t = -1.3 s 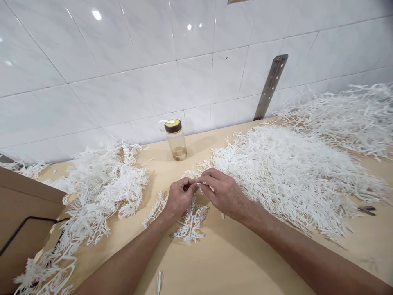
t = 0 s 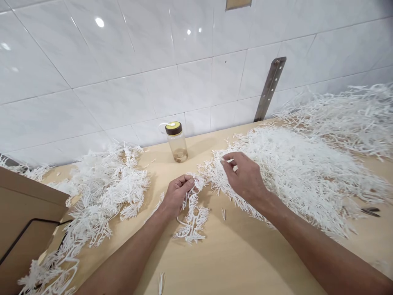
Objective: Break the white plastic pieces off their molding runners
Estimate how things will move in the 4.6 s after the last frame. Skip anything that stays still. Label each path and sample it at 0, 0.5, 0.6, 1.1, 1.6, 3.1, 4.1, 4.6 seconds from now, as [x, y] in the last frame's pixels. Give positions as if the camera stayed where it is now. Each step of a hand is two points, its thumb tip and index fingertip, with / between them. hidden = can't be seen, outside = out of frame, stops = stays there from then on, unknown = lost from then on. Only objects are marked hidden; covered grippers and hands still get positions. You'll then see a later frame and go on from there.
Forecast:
right hand: [223, 163]/[222, 162] [204, 183]/[199, 184] [205, 183]/[199, 185] [203, 184]/[202, 188] [206, 184]/[205, 187] [222, 166]/[220, 168] [202, 185]/[198, 185] [201, 183]/[201, 190]

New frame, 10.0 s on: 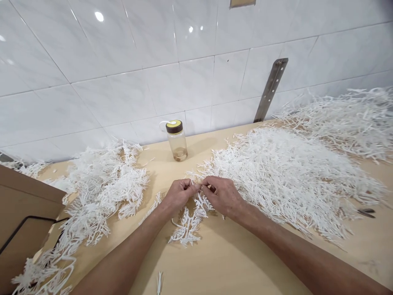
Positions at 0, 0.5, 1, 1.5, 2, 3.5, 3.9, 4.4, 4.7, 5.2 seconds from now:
left hand: [204, 185]/[193, 194] [206, 189]/[200, 195] [202, 184]/[199, 191] [202, 184]/[196, 192] [204, 183]/[197, 193] [202, 182]/[198, 191] [202, 185]/[200, 190] [204, 189]/[208, 189] [205, 191]/[207, 192] [205, 189]/[203, 192]
right hand: [205, 187]/[201, 190] [217, 173]/[216, 176] [205, 185]/[204, 188] [205, 189]/[204, 192] [206, 187]/[204, 190] [206, 187]/[204, 190] [220, 172]/[220, 174] [223, 168]/[220, 165] [210, 174]/[208, 174] [209, 179]/[207, 182]

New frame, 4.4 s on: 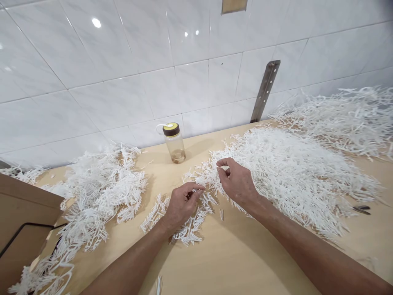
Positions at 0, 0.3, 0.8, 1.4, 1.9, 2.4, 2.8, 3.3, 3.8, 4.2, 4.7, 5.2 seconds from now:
left hand: [202, 191]/[205, 190] [203, 193]/[205, 194] [203, 191]/[200, 194] [201, 190]/[198, 186] [199, 186]/[196, 191] [199, 184]/[195, 192] [203, 188]/[197, 196] [199, 184]/[194, 194] [199, 188]/[197, 193] [200, 188]/[195, 194] [198, 188]/[196, 193] [198, 188]/[195, 196]
right hand: [220, 169]/[218, 167] [207, 176]/[205, 175] [206, 180]/[205, 183] [206, 181]/[206, 186] [205, 179]/[204, 185] [203, 184]/[200, 179] [203, 180]/[209, 189] [202, 185]/[206, 192] [203, 182]/[206, 192] [203, 186]/[204, 189] [202, 183]/[207, 193] [205, 185]/[202, 188]

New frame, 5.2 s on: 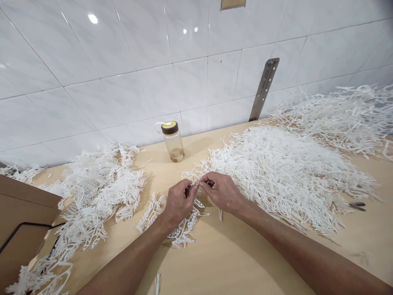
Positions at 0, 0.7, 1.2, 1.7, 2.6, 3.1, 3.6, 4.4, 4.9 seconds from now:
left hand: [197, 187]/[193, 194] [195, 183]/[195, 188] [196, 185]/[197, 188] [197, 188]/[196, 195] [194, 183]/[196, 186] [195, 184]/[196, 188] [198, 190]/[194, 198] [192, 184]/[194, 185] [193, 183]/[197, 186]
right hand: [203, 183]/[201, 186] [207, 174]/[205, 175] [201, 185]/[199, 189] [203, 185]/[202, 189] [200, 184]/[198, 188] [202, 183]/[199, 186] [203, 180]/[202, 186] [196, 184]/[199, 192] [199, 187]/[198, 188]

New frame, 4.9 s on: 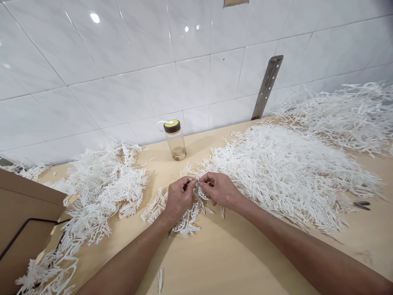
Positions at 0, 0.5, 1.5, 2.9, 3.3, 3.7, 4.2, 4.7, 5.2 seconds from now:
left hand: [196, 181]/[199, 184] [196, 182]/[197, 187] [196, 183]/[191, 191] [194, 182]/[196, 183] [195, 183]/[196, 183] [192, 185]/[196, 186] [195, 178]/[193, 180] [197, 182]/[197, 180] [196, 182]/[197, 185]
right hand: [201, 185]/[200, 186] [202, 184]/[200, 187] [205, 184]/[201, 187] [202, 183]/[200, 186] [201, 182]/[199, 185] [204, 182]/[203, 184] [208, 170]/[209, 174] [200, 182]/[201, 187] [203, 183]/[202, 187]

